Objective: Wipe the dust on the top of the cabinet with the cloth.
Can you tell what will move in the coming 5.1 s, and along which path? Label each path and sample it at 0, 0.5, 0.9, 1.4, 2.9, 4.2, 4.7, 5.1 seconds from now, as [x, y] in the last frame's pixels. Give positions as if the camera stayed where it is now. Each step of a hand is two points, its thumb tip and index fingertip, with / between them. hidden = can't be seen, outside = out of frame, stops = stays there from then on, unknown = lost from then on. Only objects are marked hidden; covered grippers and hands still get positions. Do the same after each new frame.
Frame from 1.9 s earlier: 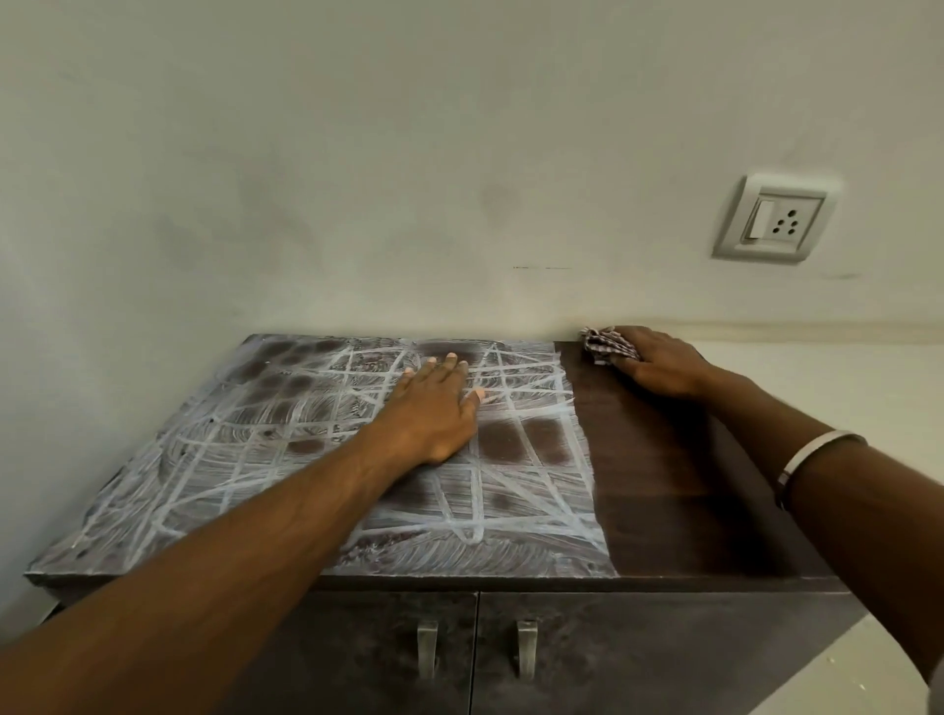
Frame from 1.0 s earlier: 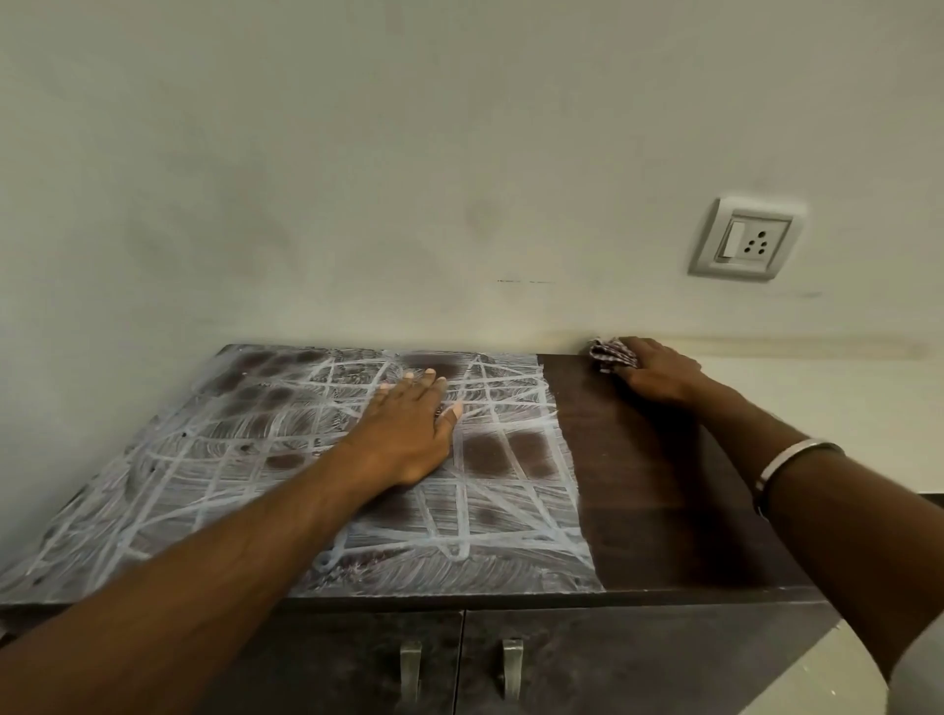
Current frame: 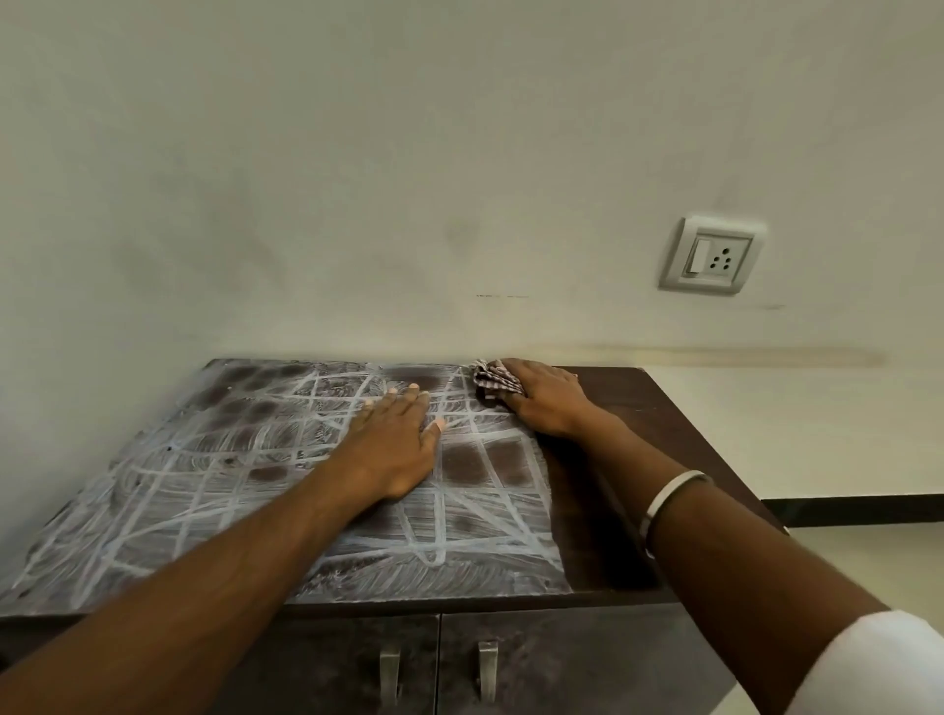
checkered cloth: [499, 379] [489, 387] [495, 402] [493, 422] [515, 499] [478, 553] [446, 531] [439, 519]
left hand: [439, 421]/[426, 386] [428, 432]/[416, 395] [427, 444]/[413, 404] [430, 454]/[413, 412] [426, 500]/[408, 448] [375, 507]/[358, 455] [360, 509]/[347, 458] [347, 504]/[333, 454]
right hand: [500, 389]/[501, 356] [490, 397]/[491, 362] [500, 413]/[496, 374] [496, 437]/[489, 394] [529, 520]/[508, 460] [496, 574]/[464, 507] [459, 557]/[432, 487] [453, 541]/[428, 477]

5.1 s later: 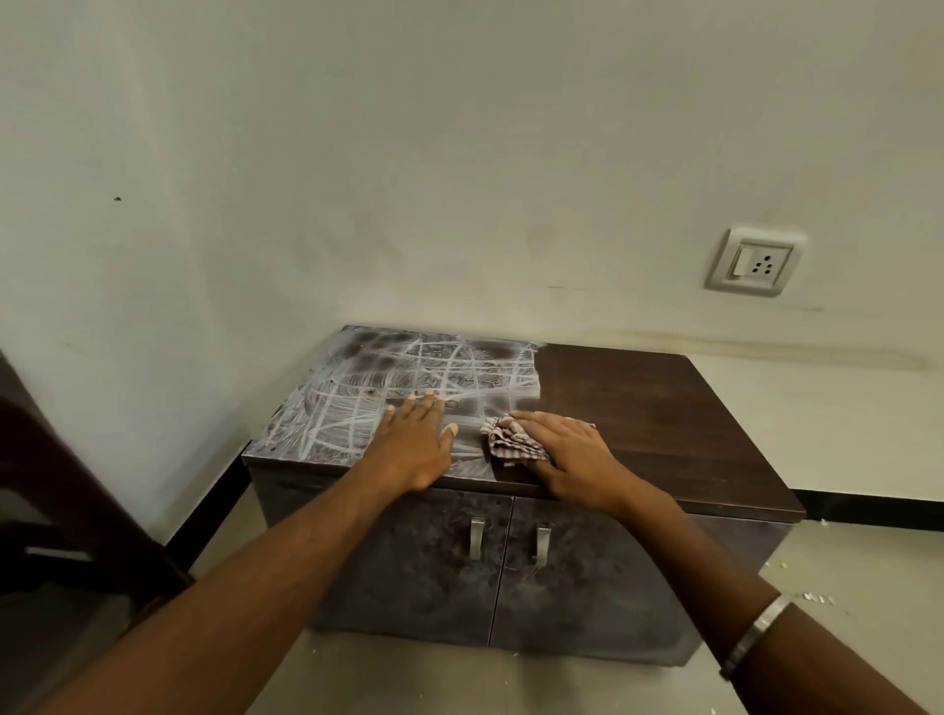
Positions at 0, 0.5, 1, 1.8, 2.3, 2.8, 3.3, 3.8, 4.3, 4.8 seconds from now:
checkered cloth: [515, 439] [496, 424] [497, 425] [503, 408] [514, 403] [519, 394] [515, 379] [508, 370] [506, 365] [514, 365]
left hand: [452, 424]/[440, 393] [454, 416]/[442, 385] [458, 413]/[448, 384] [460, 401]/[450, 374] [473, 394]/[464, 367] [467, 391]/[459, 365] [467, 384]/[458, 360] [468, 378]/[461, 353] [475, 375]/[465, 352] [477, 367]/[469, 346]
right hand: [524, 454]/[508, 411] [503, 439]/[490, 400] [506, 437]/[491, 399] [509, 420]/[498, 383] [522, 415]/[510, 378] [526, 406]/[518, 372] [517, 389]/[513, 357] [514, 381]/[509, 349] [510, 378]/[505, 346] [520, 374]/[515, 344]

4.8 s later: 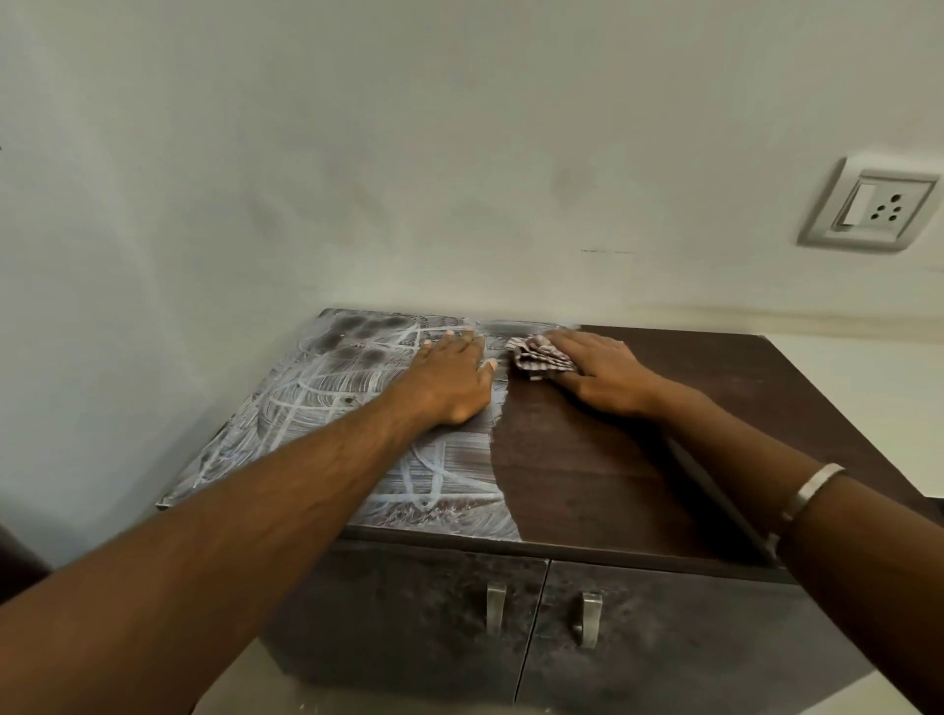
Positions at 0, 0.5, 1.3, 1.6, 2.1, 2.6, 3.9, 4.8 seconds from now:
checkered cloth: [540, 355] [546, 342] [539, 331] [526, 325] [496, 332] [487, 335] [482, 364] [471, 399]
left hand: [492, 362]/[480, 332] [494, 354]/[482, 326] [481, 357]/[474, 328] [472, 357]/[463, 327] [461, 361]/[453, 329] [451, 366]/[442, 334] [427, 393]/[419, 354] [422, 418]/[410, 374]
right hand: [548, 367]/[541, 328] [555, 353]/[547, 319] [542, 340]/[539, 308] [528, 338]/[531, 304] [504, 343]/[499, 307] [493, 345]/[490, 310] [489, 379]/[483, 337] [479, 417]/[465, 370]

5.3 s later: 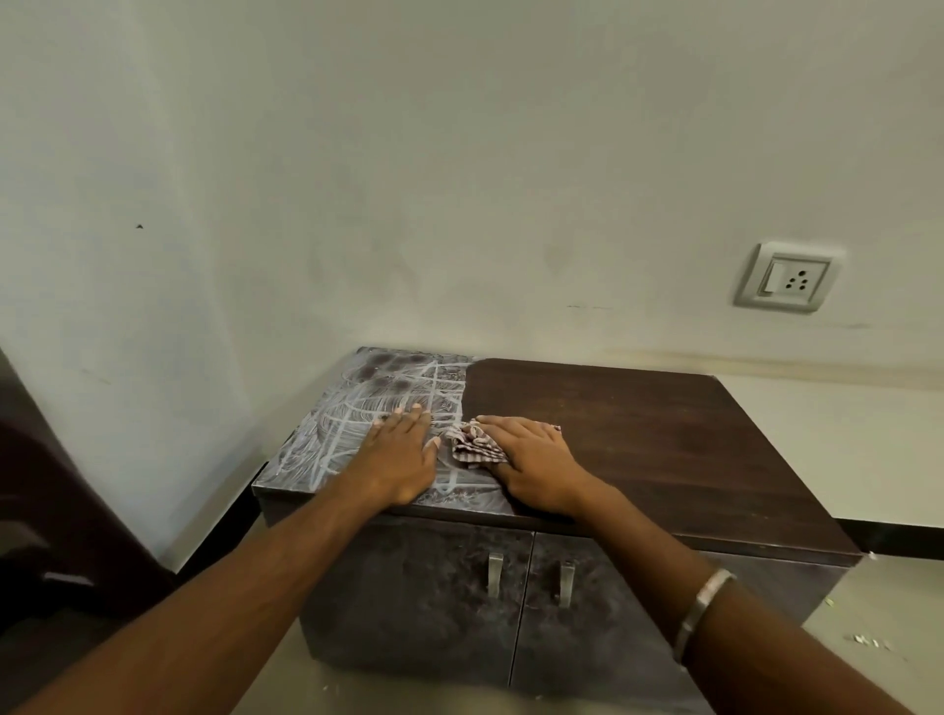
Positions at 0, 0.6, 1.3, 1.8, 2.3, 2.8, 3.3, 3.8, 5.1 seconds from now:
checkered cloth: [476, 442] [484, 459] [476, 492] [454, 496] [428, 482] [407, 465] [407, 458] [413, 455] [426, 432]
left hand: [438, 437]/[427, 406] [432, 453]/[425, 419] [414, 462]/[405, 428] [394, 469]/[385, 433] [370, 465]/[363, 431] [358, 461]/[352, 427] [362, 451]/[356, 418] [373, 438]/[368, 407] [388, 418]/[382, 390]
right hand: [483, 457]/[473, 418] [495, 475]/[477, 433] [487, 510]/[465, 462] [465, 510]/[444, 464] [439, 497]/[421, 449] [419, 480]/[405, 434] [418, 475]/[402, 429] [421, 467]/[407, 425] [430, 442]/[420, 405]

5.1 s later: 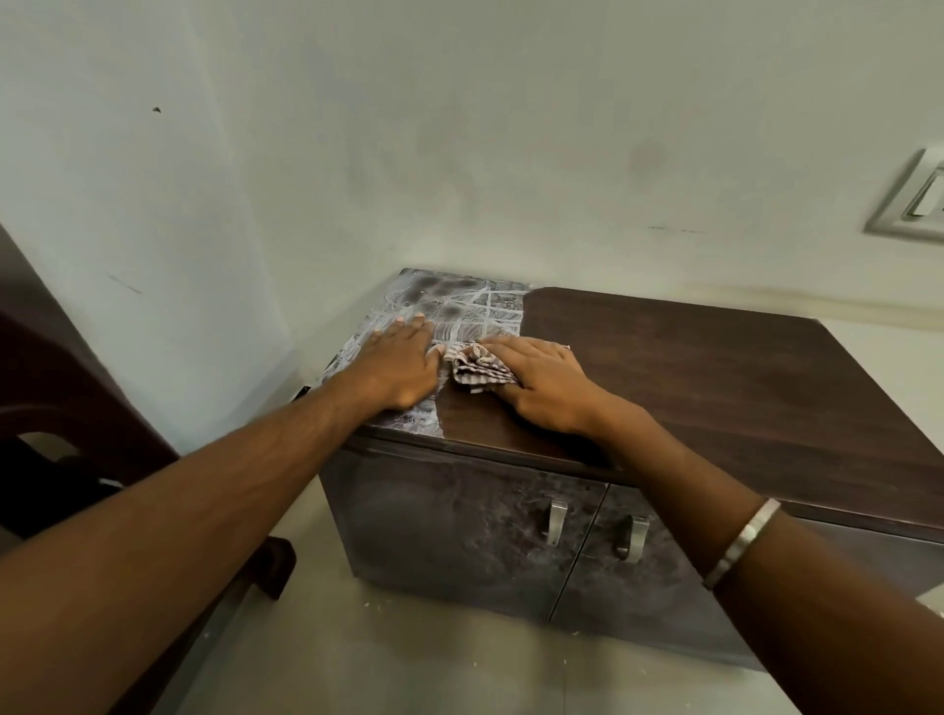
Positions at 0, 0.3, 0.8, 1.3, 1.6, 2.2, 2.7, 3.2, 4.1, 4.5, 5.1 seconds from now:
checkered cloth: [482, 366] [481, 344] [481, 344] [487, 343] [474, 327] [491, 333] [499, 315] [496, 299] [492, 290] [486, 284] [473, 295]
left hand: [438, 348]/[431, 316] [438, 343]/[430, 312] [448, 342]/[442, 309] [447, 333]/[440, 304] [444, 330]/[439, 300] [451, 322]/[444, 294] [451, 316]/[444, 291] [455, 316]/[448, 292] [458, 313]/[452, 289] [452, 311]/[445, 288] [445, 310]/[438, 286]
right hand: [487, 376]/[476, 334] [490, 357]/[482, 316] [489, 355]/[480, 315] [494, 354]/[485, 314] [485, 339]/[476, 302] [497, 343]/[488, 304] [508, 327]/[502, 291] [504, 313]/[499, 277] [498, 300]/[495, 270] [492, 297]/[490, 265] [476, 300]/[470, 274]

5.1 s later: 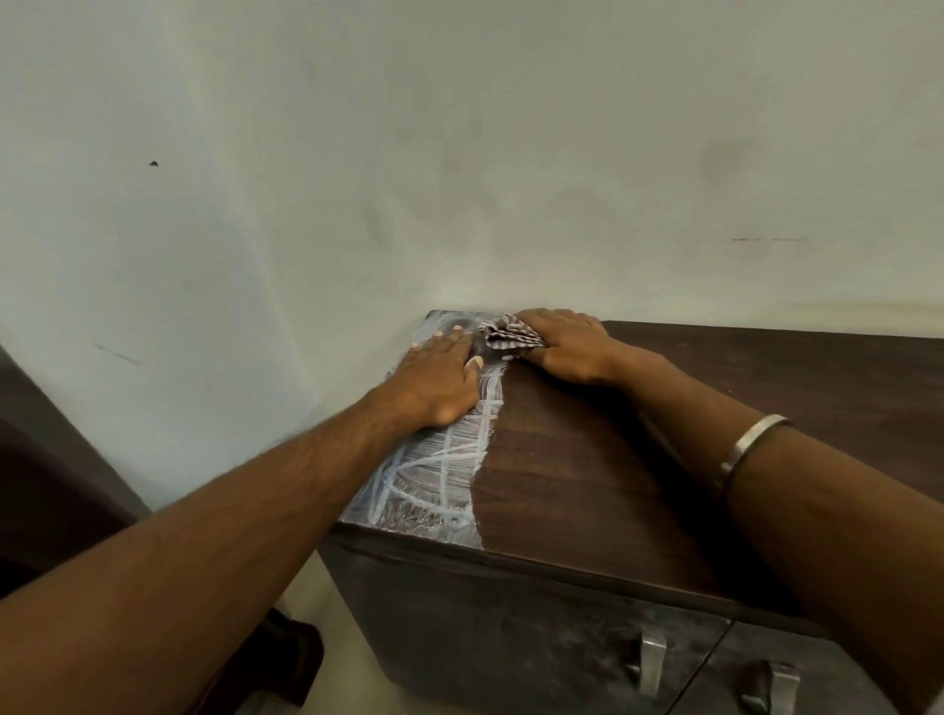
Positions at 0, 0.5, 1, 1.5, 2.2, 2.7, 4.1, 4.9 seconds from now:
checkered cloth: [512, 336] [499, 325] [496, 324] [549, 317] [478, 335] [470, 348] [479, 433] [459, 484]
left hand: [479, 359]/[469, 329] [462, 363]/[453, 332] [460, 368]/[453, 336] [434, 366]/[430, 335] [437, 370]/[428, 337] [433, 385]/[427, 350] [407, 420]/[401, 381] [383, 451]/[382, 409]
right hand: [516, 343]/[506, 311] [504, 333]/[497, 306] [503, 333]/[496, 302] [553, 328]/[551, 304] [485, 343]/[477, 310] [480, 361]/[468, 322] [491, 447]/[468, 396] [475, 504]/[449, 439]

